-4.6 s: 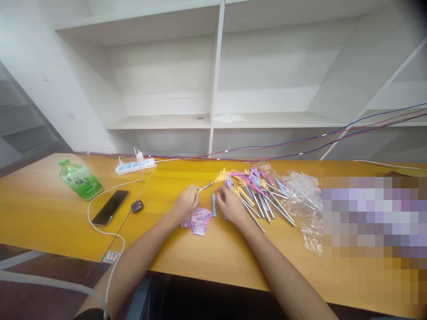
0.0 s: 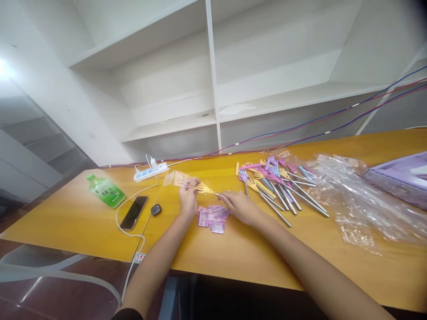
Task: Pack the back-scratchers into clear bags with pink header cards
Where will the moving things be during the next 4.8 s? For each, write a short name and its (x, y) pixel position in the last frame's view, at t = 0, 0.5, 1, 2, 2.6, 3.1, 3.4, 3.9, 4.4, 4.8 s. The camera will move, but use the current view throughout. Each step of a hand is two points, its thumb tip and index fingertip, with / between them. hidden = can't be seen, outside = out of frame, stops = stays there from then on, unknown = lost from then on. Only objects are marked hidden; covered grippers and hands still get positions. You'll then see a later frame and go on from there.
yellow hand-shaped back-scratcher: (216, 195) (220, 190) (219, 190) (215, 191) (199, 181) (203, 179) (207, 178) (228, 179) (226, 176) (232, 176)
clear plastic bag: (179, 180) (188, 182) (201, 183) (204, 184) (196, 177) (201, 176) (206, 176) (229, 177) (228, 171) (234, 170)
left hand: (195, 179)/(195, 180) (197, 178)/(198, 180) (213, 188)/(215, 188) (228, 202)/(225, 197) (215, 189)/(217, 192) (219, 193)/(217, 188) (221, 195)/(223, 193) (223, 199)/(224, 203) (217, 191)/(223, 192) (222, 196)/(227, 193)
right hand: (221, 196)/(219, 202) (225, 192)/(223, 196) (224, 193)/(223, 198) (222, 196)/(227, 199) (219, 201)/(222, 196) (222, 199)/(219, 200) (221, 198)/(220, 199) (222, 200)/(225, 200) (221, 194)/(230, 201) (216, 199)/(218, 207)

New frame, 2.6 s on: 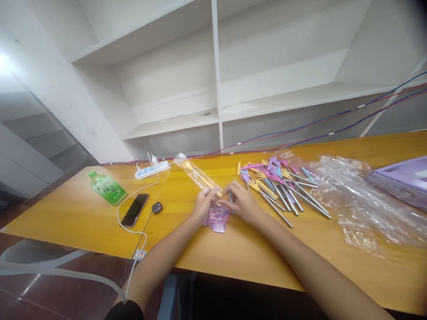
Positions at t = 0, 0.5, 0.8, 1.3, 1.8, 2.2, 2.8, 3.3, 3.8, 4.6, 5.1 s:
yellow hand-shaped back-scratcher: (201, 180) (204, 177) (209, 177) (229, 178) (228, 175) (234, 175) (230, 171) (214, 198) (208, 206) (205, 226) (212, 231)
clear plastic bag: (197, 176) (202, 175) (208, 174) (230, 176) (229, 170) (236, 170) (231, 167) (215, 196) (208, 202) (205, 226) (212, 231)
left hand: (217, 188)/(218, 191) (220, 192)/(219, 187) (222, 194)/(224, 192) (225, 198)/(226, 202) (218, 190)/(224, 191) (223, 195)/(228, 192) (220, 192)/(217, 198) (203, 179)/(212, 184) (204, 179)/(208, 184) (207, 182)/(206, 187) (214, 189)/(215, 185)
right hand: (221, 200)/(223, 195) (223, 198)/(220, 199) (222, 197)/(222, 198) (224, 199)/(226, 199) (222, 193)/(231, 200) (218, 198)/(219, 206) (220, 198)/(232, 207) (216, 213)/(227, 224) (223, 215)/(222, 207) (224, 199)/(228, 201) (228, 194)/(228, 196)

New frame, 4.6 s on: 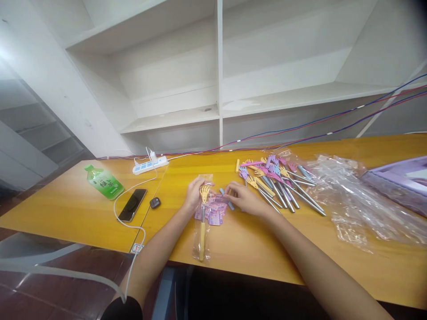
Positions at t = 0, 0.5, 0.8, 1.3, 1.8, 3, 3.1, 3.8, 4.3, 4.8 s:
yellow hand-shaped back-scratcher: (203, 221) (210, 226) (213, 229) (213, 229) (216, 230) (217, 236) stops
clear plastic bag: (203, 221) (210, 226) (212, 229) (213, 229) (215, 229) (215, 236) stops
pink header card: hidden (217, 186) (216, 191) (218, 191) (226, 180) (226, 180) (227, 179) (222, 187) (220, 189) (217, 192)
left hand: (206, 178)/(205, 183) (213, 185)/(214, 182) (210, 181)/(222, 186) (212, 185)/(222, 186) (222, 191)/(220, 182) (217, 191)/(223, 181) (215, 191)/(223, 180) (211, 188)/(220, 181) stops
right hand: (223, 195)/(227, 197) (227, 190)/(227, 192) (222, 195)/(223, 199) (225, 195)/(227, 198) (233, 185)/(234, 189) (232, 183)/(230, 178) (231, 183)/(231, 175) (230, 186)/(224, 183) (230, 188)/(223, 185) (225, 192)/(218, 187)

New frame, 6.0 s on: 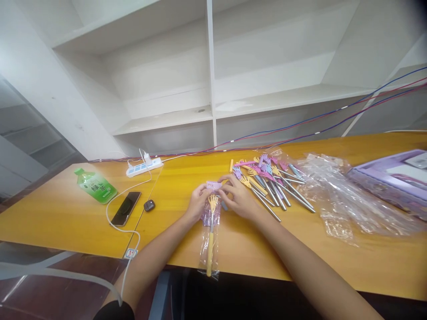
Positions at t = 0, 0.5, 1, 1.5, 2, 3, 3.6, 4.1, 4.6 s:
yellow hand-shaped back-scratcher: (211, 232) (212, 237) (218, 211) (415, 121) hidden hidden hidden hidden hidden
clear plastic bag: (211, 231) (212, 236) (218, 211) (409, 119) hidden hidden hidden hidden hidden
pink header card: (213, 187) (213, 191) (204, 185) (361, 101) hidden hidden hidden hidden hidden
yellow hand-shaped back-scratcher: hidden hidden hidden hidden hidden (282, 161) (269, 175) (256, 189) (256, 183)
left hand: (213, 188)/(214, 187) (214, 189)/(214, 191) (203, 184)/(203, 186) (204, 184)/(207, 183) (207, 187)/(211, 187) (217, 193)/(220, 195) (217, 196)/(222, 196) (218, 194)/(220, 191) unknown
right hand: (220, 192)/(217, 193) (214, 192)/(222, 197) (216, 207)/(217, 192) outside (386, 175)/(385, 178) (282, 165)/(281, 162) (256, 186)/(262, 186) (234, 181)/(239, 186) (262, 167)/(253, 176)

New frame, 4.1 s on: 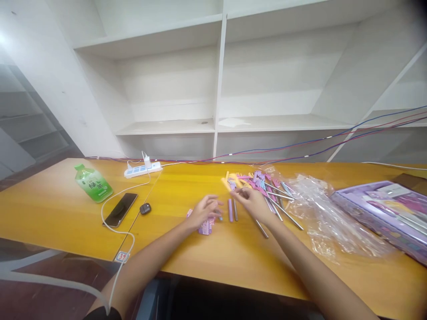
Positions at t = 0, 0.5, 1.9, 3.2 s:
yellow hand-shaped back-scratcher: (252, 201) (253, 196) (241, 192) (240, 196)
yellow handle grip: (226, 185) hidden (215, 200) (217, 203)
right hand: (233, 191)/(237, 197) (259, 181)/(249, 189) (247, 184)/(240, 192) (264, 179)/(262, 188)

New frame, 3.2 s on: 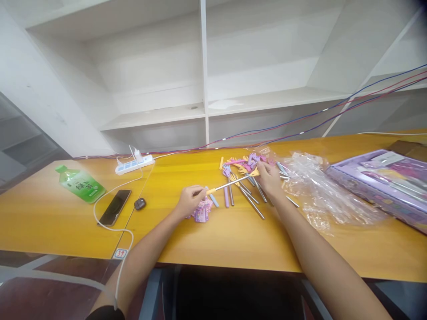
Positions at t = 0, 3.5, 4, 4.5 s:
yellow hand-shaped back-scratcher: (234, 182) (223, 191) (221, 192) (220, 188)
right hand: (257, 162)/(256, 172) (239, 174)/(242, 184) unknown

